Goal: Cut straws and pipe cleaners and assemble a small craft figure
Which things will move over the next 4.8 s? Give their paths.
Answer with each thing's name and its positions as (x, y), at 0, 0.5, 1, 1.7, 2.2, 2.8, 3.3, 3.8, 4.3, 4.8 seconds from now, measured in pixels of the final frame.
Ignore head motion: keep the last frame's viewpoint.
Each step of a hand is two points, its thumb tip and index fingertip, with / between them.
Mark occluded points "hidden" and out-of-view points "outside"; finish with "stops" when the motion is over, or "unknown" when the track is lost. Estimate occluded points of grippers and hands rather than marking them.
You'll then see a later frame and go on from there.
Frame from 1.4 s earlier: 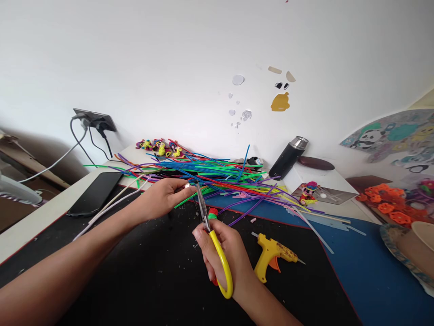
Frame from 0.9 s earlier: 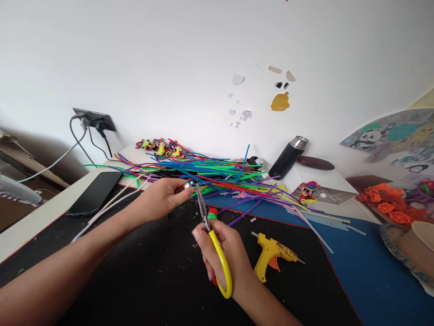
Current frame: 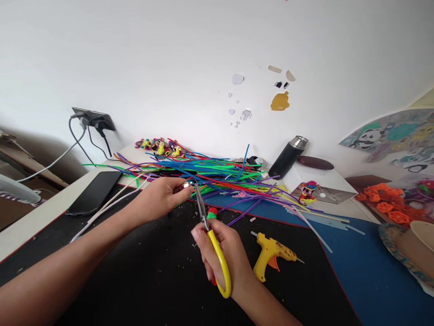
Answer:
scissors with yellow and red handles: (211, 236) (211, 236) (209, 238) (205, 240) (205, 238) (216, 227) stops
small pink and white craft figure piece: (186, 185) (190, 192) (177, 174) (178, 175) (176, 173) (184, 187) (195, 209) stops
left hand: (196, 189)/(177, 199) (201, 201)/(185, 203) (194, 179)/(178, 187) (196, 188)/(182, 190) (195, 185)/(181, 186) (199, 200)/(182, 201) (206, 224)/(189, 222) (207, 225)/(189, 222) (212, 221)/(198, 221) (211, 223)/(199, 222)
right hand: (187, 228)/(194, 239) (188, 226)/(194, 239) (184, 230)/(191, 241) (184, 231)/(188, 240) (191, 229)/(185, 233) (200, 218)/(199, 225) (202, 218)/(205, 223) (198, 222)/(204, 226) stops

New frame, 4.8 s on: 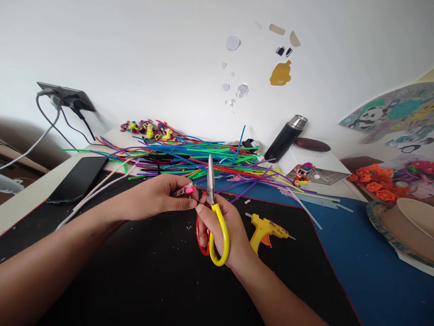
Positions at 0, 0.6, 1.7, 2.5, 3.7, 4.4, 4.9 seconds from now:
scissors with yellow and red handles: (212, 210) (199, 220) (203, 224) stops
small pink and white craft figure piece: (188, 190) (167, 159) (169, 161) (170, 161) (163, 154) (166, 162) (173, 165)
left hand: (203, 207)/(191, 206) (187, 173)/(171, 178) (189, 176)/(171, 179) (189, 173)/(171, 179) (178, 155)/(165, 170) (185, 171)/(161, 172) (188, 178)/(166, 178)
right hand: (191, 204)/(198, 208) (197, 210)/(179, 209) (182, 212)/(186, 228) (178, 216)/(186, 228) (181, 213)/(187, 228) (181, 209)/(186, 226) (182, 208)/(188, 226)

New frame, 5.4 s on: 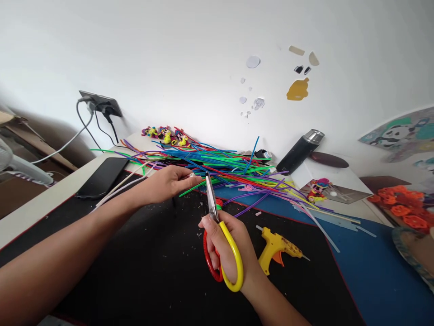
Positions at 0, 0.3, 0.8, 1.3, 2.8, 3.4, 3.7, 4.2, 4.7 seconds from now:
small pink and white craft figure piece: (191, 176) (196, 175) (194, 176) (196, 181) (197, 185) (198, 185) (197, 184) (187, 165) (190, 168)
left hand: (205, 182)/(183, 187) (204, 183)/(185, 189) (203, 182)/(184, 189) (205, 185)/(185, 192) (205, 192)/(187, 197) (207, 194)/(190, 198) (207, 193)/(189, 196) (205, 177)/(186, 175) (207, 181)/(184, 179)

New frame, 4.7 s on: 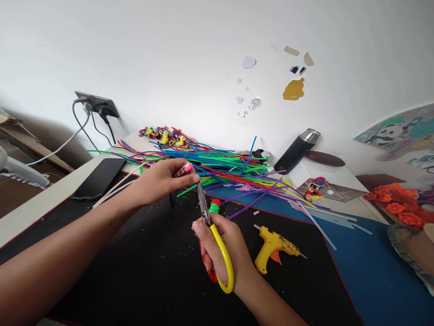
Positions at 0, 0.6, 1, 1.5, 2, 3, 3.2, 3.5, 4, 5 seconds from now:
scissors with yellow and red handles: (212, 231) (208, 232) (204, 234) (198, 238) (197, 240) (208, 236) (231, 223) (247, 212) (242, 216) (229, 222)
small pink and white craft figure piece: (187, 168) (188, 170) (189, 171) (189, 173) (191, 175) (189, 171) (197, 178) (212, 185) (217, 187) (163, 214)
left hand: (204, 181)/(181, 180) (204, 183)/(182, 182) (204, 184)/(182, 183) (202, 185)/(182, 185) (204, 187)/(187, 189) (204, 182)/(187, 184) (205, 185)/(194, 187) (211, 187)/(207, 191) (215, 188)/(211, 191) (160, 215)/(167, 213)
right hand: (192, 218)/(196, 235) (188, 221)/(191, 232) (182, 228)/(188, 233) (164, 261)/(183, 232) (162, 268)/(180, 230) (190, 228)/(183, 226) (220, 203)/(206, 208) (242, 191)/(225, 194) (236, 193)/(220, 197) (217, 201)/(208, 207)

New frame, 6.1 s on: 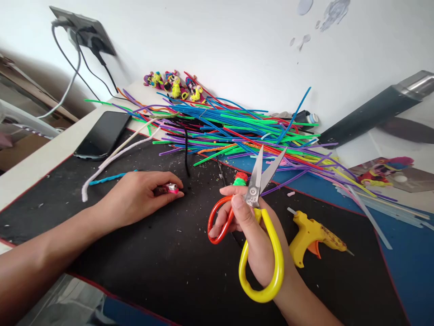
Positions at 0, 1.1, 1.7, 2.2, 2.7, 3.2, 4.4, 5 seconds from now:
scissors with yellow and red handles: (251, 212) (235, 224) (235, 226) (233, 224) (233, 226) (234, 226) (231, 231) (231, 234)
small pink and white craft figure piece: (172, 189) (175, 192) (165, 181) (175, 194) (177, 198) (177, 196) (156, 174) (151, 163)
left hand: (181, 192)/(180, 190) (176, 194)/(180, 194) (175, 181)/(176, 183) (173, 190)/(184, 189) (173, 194)/(184, 193) (172, 191)/(180, 192) (166, 172)/(169, 173) (166, 164)/(167, 166)
right hand: (234, 189)/(220, 194) (206, 211)/(204, 206) (205, 214)/(204, 208) (204, 215)/(204, 210) (202, 215)/(203, 209) (202, 214)/(203, 208) (199, 222)/(201, 211) (198, 224)/(201, 211)

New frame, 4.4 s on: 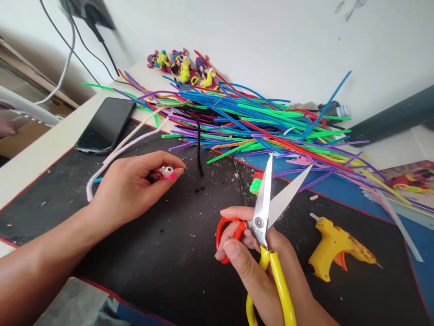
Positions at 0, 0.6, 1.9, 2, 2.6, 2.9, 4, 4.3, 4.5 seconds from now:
scissors with yellow and red handles: (259, 247) (257, 250) (220, 282) (213, 281) (189, 266) (189, 254) (187, 257) (187, 258) (184, 261)
small pink and white craft figure piece: (167, 173) (162, 161) (159, 152) (159, 152) (158, 137) (137, 127) (170, 180) hidden hidden
left hand: (178, 172)/(180, 172) (179, 163)/(178, 163) (175, 155)/(174, 155) (175, 155)/(173, 155) (169, 149)/(172, 141) (158, 137)/(161, 129) (195, 191)/(194, 187) (200, 196)/(197, 195) (199, 194)/(195, 197)
right hand: (222, 236)/(219, 218) (220, 238)/(219, 218) (177, 313)/(198, 264) (170, 320)/(196, 263) (179, 309)/(186, 256) (182, 293)/(189, 243) (184, 283)/(193, 247) (183, 287)/(194, 253) (180, 290)/(194, 254)

